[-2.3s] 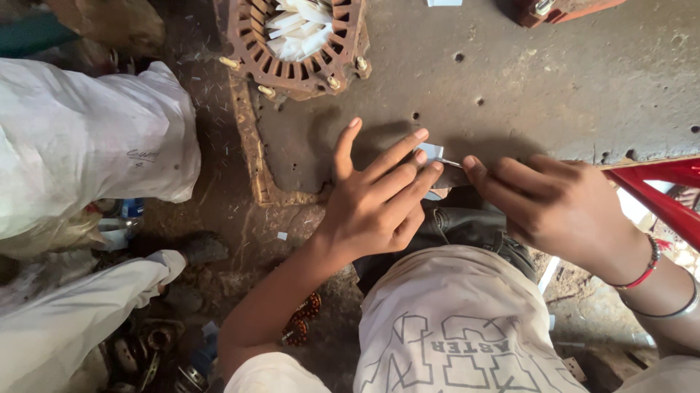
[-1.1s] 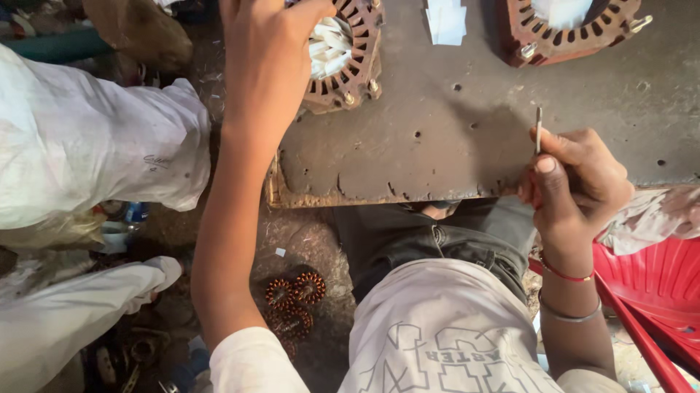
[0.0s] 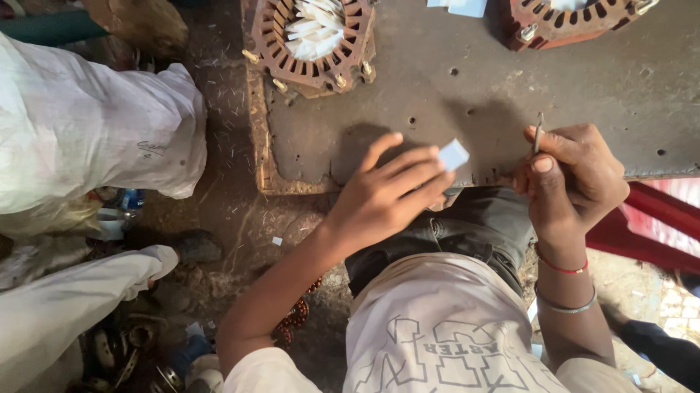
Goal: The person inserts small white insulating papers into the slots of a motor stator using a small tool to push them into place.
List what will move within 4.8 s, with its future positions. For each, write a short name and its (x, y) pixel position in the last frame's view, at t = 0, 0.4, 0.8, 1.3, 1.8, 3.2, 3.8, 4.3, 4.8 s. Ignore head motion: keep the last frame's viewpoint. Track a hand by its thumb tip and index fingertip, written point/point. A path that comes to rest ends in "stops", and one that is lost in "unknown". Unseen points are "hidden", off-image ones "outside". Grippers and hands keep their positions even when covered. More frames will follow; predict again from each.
thin metal tool: (538, 132) (471, 153) (459, 144) (457, 157) (461, 154) (455, 169) (545, 134) stops
small white insulating paper: (453, 155) (425, 146) (429, 141) (435, 147) (429, 145) (424, 153) (337, 57) hidden hidden
left hand: (440, 199)/(447, 171) (421, 151)/(437, 134) (436, 160)/(439, 136) (426, 181)/(437, 156) (431, 180)/(445, 140) (421, 185)/(440, 149) (321, 76)/(327, 65) (273, 3)/(252, 23) unknown
right hand: (541, 154)/(534, 135) (515, 177)/(491, 150) (509, 177)/(474, 146) (505, 203)/(471, 154) (503, 185)/(476, 154) (498, 186)/(480, 168) (558, 145)/(545, 136) stops

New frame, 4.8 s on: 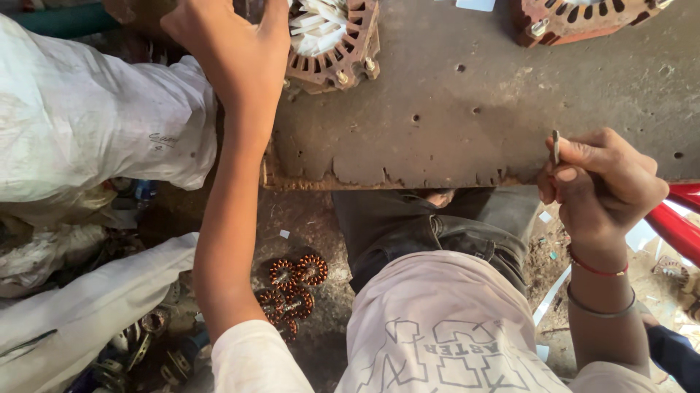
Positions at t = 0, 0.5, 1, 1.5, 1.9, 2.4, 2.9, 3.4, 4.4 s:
thin metal tool: (556, 147) (562, 150) (537, 159) (464, 165) (468, 165) (443, 235) (463, 152) (462, 168) (550, 151)
small white insulating paper: (475, 4) (475, 4) (460, 135) (446, 166) (447, 163) (445, 157) (438, 154) (435, 151) hidden
right hand: (565, 159)/(558, 148) (569, 162)/(565, 149) (556, 183)/(544, 159) (522, 221)/(482, 165) (519, 205)/(486, 166) (496, 245)/(463, 224) (521, 201)/(478, 159) (504, 195)/(480, 164) (566, 165)/(554, 146)

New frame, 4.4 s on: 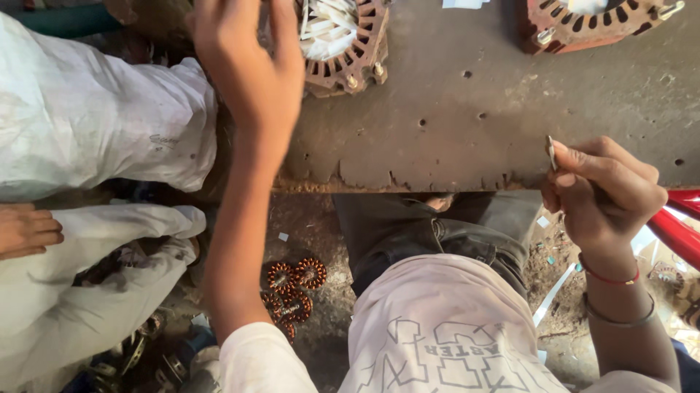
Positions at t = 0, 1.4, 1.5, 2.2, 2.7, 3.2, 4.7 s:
thin metal tool: (551, 152) (518, 155) (491, 161) (465, 183) (480, 198) (463, 169) (553, 144)
left hand: outside (430, 154)/(450, 140) (437, 165)/(455, 150) (441, 190)/(455, 158) (431, 169)/(440, 156) (430, 189)/(446, 168) (298, 13)/(289, 13)
right hand: (567, 166)/(555, 147) (542, 174)/(526, 155) (537, 189)/(508, 160) (516, 209)/(479, 177) (544, 221)/(499, 193) (524, 208)/(478, 166) (562, 163)/(554, 147)

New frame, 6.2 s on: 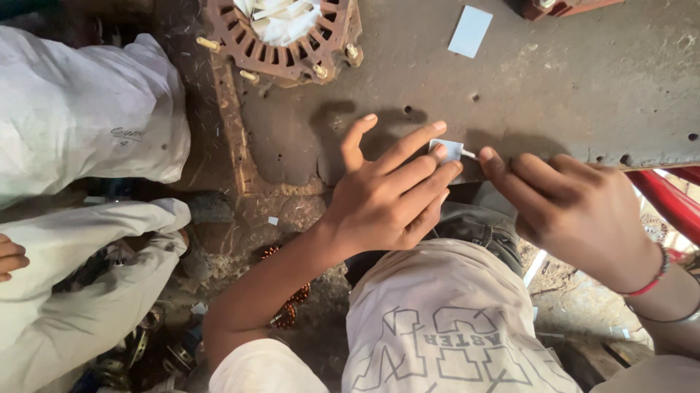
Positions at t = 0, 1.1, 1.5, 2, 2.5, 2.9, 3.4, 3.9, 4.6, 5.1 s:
thin metal tool: (469, 154) (455, 145) (455, 159) (520, 126) (550, 133) (552, 133) (478, 147) (450, 153) (455, 210) (467, 142)
small white insulating paper: (446, 152) (431, 148) (430, 146) hidden hidden hidden hidden hidden hidden hidden
small white insulating paper: (470, 32) (470, 32) (470, 32) (470, 32) (470, 32) (475, 23) (431, 142) (424, 149) (437, 140) (441, 150)
left hand: (441, 191)/(455, 167) (437, 176)/(445, 152) (423, 179)/(440, 144) (359, 134)/(370, 121) unknown
right hand: (539, 195)/(487, 150) (525, 190)/(471, 145) (501, 181)/(468, 154) (560, 150)/(532, 130) (562, 148)/(556, 127) (561, 148)/(556, 127) (537, 171)/(501, 145) (514, 196)/(466, 151) (502, 218)/(472, 205) (535, 182)/(484, 142)

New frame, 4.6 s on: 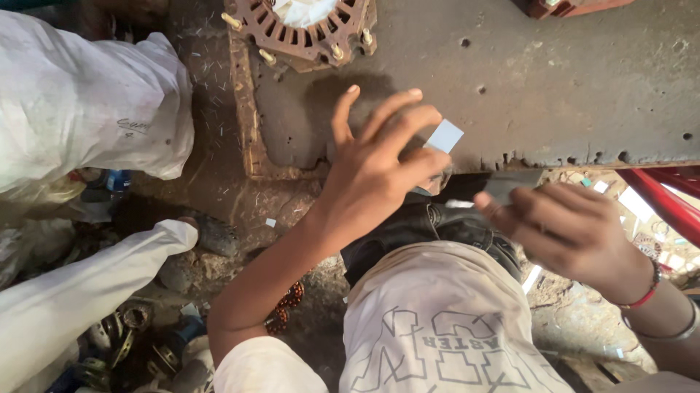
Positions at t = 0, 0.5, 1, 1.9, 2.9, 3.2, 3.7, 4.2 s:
thin metal tool: (460, 204) (473, 139) (470, 169) (568, 113) (499, 134) (473, 146) (469, 160) (515, 158)
small white insulating paper: hidden hidden hidden hidden (448, 119) (448, 134) (443, 136) (457, 143)
left hand: (432, 159)/(446, 147) (441, 179)/(460, 150) (447, 180)/(459, 139) outside (449, 143)/(457, 127) (444, 173)/(455, 146) (451, 168)/(460, 130) (439, 160)/(445, 139)
right hand: (506, 213)/(478, 198) (539, 179)/(490, 138) (529, 194)/(492, 161) (578, 130)/(570, 117) (543, 160)/(517, 133) (538, 179)/(488, 146) (524, 174)/(490, 154) (564, 193)/(531, 159)

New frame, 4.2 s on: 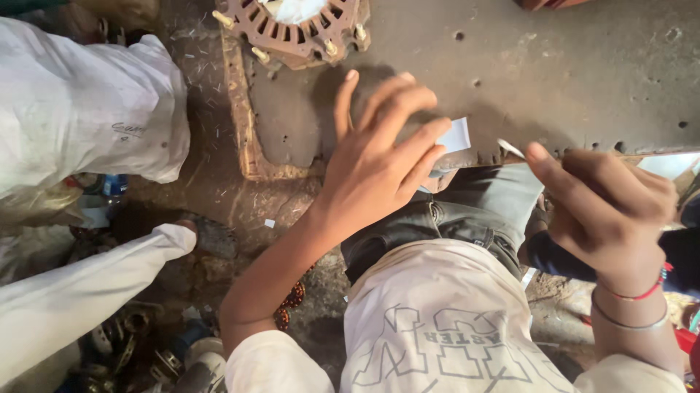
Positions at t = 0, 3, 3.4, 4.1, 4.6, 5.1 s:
thin metal tool: (512, 150) (577, 122) (581, 126) (586, 131) (591, 136) (570, 130)
left hand: (436, 152)/(442, 132) outside unknown
right hand: (561, 184)/(528, 149) (585, 135)/(578, 116) (590, 137)/(578, 124) (587, 142)/(575, 123) (594, 145)/(582, 126) (572, 137)/(565, 123)

